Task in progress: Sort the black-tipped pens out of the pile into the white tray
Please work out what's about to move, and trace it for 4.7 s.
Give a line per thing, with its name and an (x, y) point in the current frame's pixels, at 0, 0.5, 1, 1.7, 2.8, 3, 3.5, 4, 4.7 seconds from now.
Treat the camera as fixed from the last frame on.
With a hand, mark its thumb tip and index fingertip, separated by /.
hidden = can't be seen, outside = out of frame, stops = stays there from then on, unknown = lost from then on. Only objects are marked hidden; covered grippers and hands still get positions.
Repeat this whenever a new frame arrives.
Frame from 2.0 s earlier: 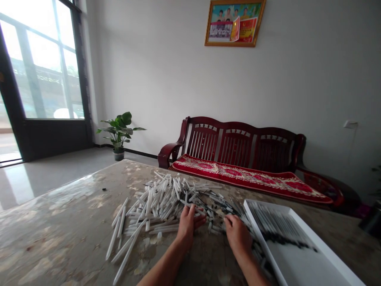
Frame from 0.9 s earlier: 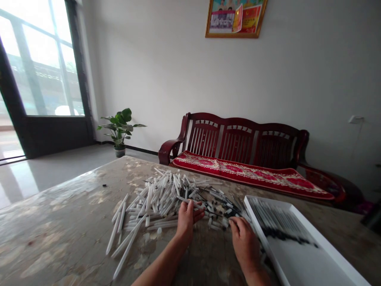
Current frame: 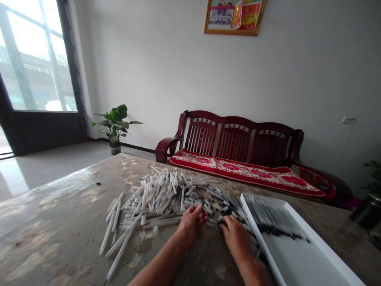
translucent white pen: (199, 207) (201, 207) (203, 209) (204, 210) (205, 212) (206, 212) (207, 213) stops
left hand: (203, 205)/(199, 207) (205, 206)/(201, 207) (207, 207)/(204, 209) (209, 209)/(205, 210) (210, 211)/(206, 211) (210, 210)/(207, 211) (212, 212)/(208, 213) (211, 212)/(208, 213) (214, 209)/(216, 218)
right hand: (223, 224)/(220, 224) (221, 217)/(219, 218) (220, 217)/(218, 217) (220, 218)/(218, 218) (220, 214)/(217, 224) (219, 215)/(217, 221) (221, 214)/(217, 226) (219, 215)/(217, 224) (226, 211)/(226, 232)

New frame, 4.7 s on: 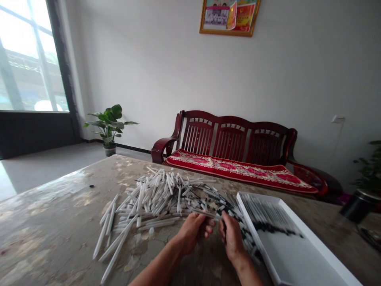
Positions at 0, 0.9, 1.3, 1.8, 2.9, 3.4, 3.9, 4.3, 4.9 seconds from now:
translucent white pen: (206, 214) (192, 205) (206, 210) (208, 210) (233, 201) (272, 215) (267, 213) hidden hidden
left hand: (211, 209)/(213, 217) (197, 201)/(194, 204) (203, 206)/(199, 207) (206, 210)/(203, 209) (211, 219)/(210, 217) (211, 218)/(210, 218) (209, 216)/(208, 217) (212, 223)/(214, 227) (176, 198)/(184, 206)
right hand: (223, 210)/(223, 230) (215, 220)/(209, 217) (219, 212)/(219, 211) (218, 212)/(221, 211) (237, 195)/(236, 200) (268, 205)/(270, 211) (264, 205)/(265, 207) (232, 201)/(228, 200) (195, 213)/(194, 212)

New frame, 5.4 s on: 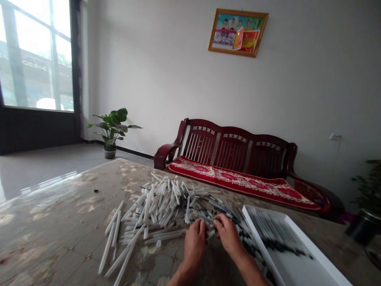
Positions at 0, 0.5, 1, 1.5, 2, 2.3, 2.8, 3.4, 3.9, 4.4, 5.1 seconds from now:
translucent white pen: (201, 228) (199, 221) (197, 216) (203, 221) (196, 216) (198, 217) (200, 218) (200, 219) (203, 219) (206, 221) (209, 225)
left hand: (206, 219)/(208, 230) (206, 215)/(205, 221) (203, 213)/(201, 219) (208, 217)/(205, 222) (202, 214)/(201, 218) (203, 214)/(201, 216) (205, 214)/(203, 218) (207, 214)/(204, 219) (207, 216)/(205, 219) (209, 218)/(207, 221) (216, 223)/(212, 224)
right hand: (213, 220)/(212, 223) (220, 223)/(215, 229) (219, 226)/(217, 232) (215, 230)/(218, 233) (224, 227)/(220, 224) (220, 228)/(215, 226) (222, 230)/(215, 229) (219, 222)/(215, 222) (219, 224)/(218, 224) (220, 224)/(219, 224) (225, 225)/(220, 232)

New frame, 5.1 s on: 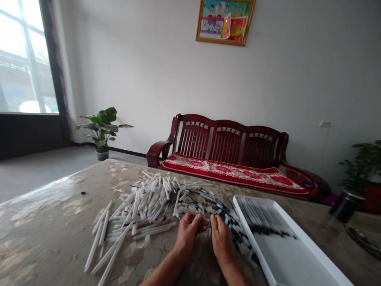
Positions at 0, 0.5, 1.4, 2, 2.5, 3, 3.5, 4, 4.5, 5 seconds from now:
translucent white pen: (197, 217) (195, 215) (197, 218) (196, 217) (196, 217) (198, 215) (189, 212) (196, 220) (198, 220) (199, 222)
left hand: (203, 215)/(200, 216) (202, 213)/(199, 216) (201, 212)/(199, 217) (201, 212)/(197, 216) (202, 214)/(199, 217) (202, 214)/(199, 218) (191, 207)/(191, 213) (197, 219)/(199, 222) (197, 223)/(199, 226) (196, 223)/(199, 225)
right hand: (212, 215)/(209, 222) (209, 217)/(208, 230) (208, 217)/(205, 228) (207, 219)/(205, 227) (207, 220)/(206, 232) (207, 220)/(207, 235) (205, 226)/(197, 224) (213, 221)/(207, 214) (213, 221)/(206, 217) (213, 222)/(207, 219)

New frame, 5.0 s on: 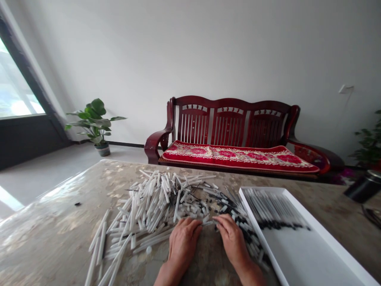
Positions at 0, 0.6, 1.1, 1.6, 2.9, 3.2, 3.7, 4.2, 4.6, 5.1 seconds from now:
translucent white pen: (204, 224) (201, 229) (201, 228) (202, 227) (204, 226) (206, 226) (218, 215) (276, 192) hidden hidden
left hand: (200, 226)/(203, 226) (196, 230)/(199, 233) (197, 229)/(200, 232) (197, 228)/(201, 229) (201, 229)/(201, 230) (200, 226)/(201, 226) (200, 226)/(204, 215) (201, 229)/(207, 228) (202, 232)/(208, 232) (199, 232)/(201, 234)
right hand: (219, 223)/(212, 220) (213, 229)/(209, 230) (214, 227)/(211, 229) (213, 225)/(212, 225) (208, 229)/(209, 227) (208, 227)/(210, 224) (219, 214)/(216, 212) (273, 194)/(274, 198) (272, 196)/(271, 202) (170, 195)/(169, 184)

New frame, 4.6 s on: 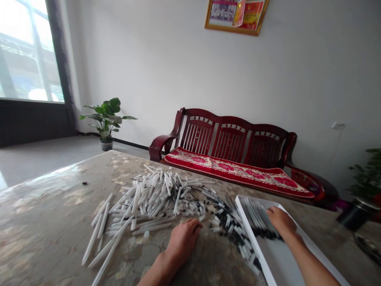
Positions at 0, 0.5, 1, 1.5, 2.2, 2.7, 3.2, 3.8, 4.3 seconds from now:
translucent white pen barrel: hidden hidden hidden hidden hidden (193, 207) (195, 216) (193, 213) (196, 216)
left hand: (198, 228)/(203, 230) (194, 228)/(196, 231) (194, 230)/(195, 234) (184, 221)/(187, 224) (193, 225)/(200, 215) (190, 214)/(191, 214) (206, 222)/(203, 223) (198, 212)/(195, 213) (200, 213)/(196, 215)
right hand: (266, 208)/(266, 214) (172, 190)/(172, 180) (174, 204)/(172, 195) (196, 217)/(188, 211) (205, 230)/(203, 217) (222, 221)/(219, 212) (218, 221)/(212, 222) (220, 217)/(220, 216) (218, 218)/(218, 218)

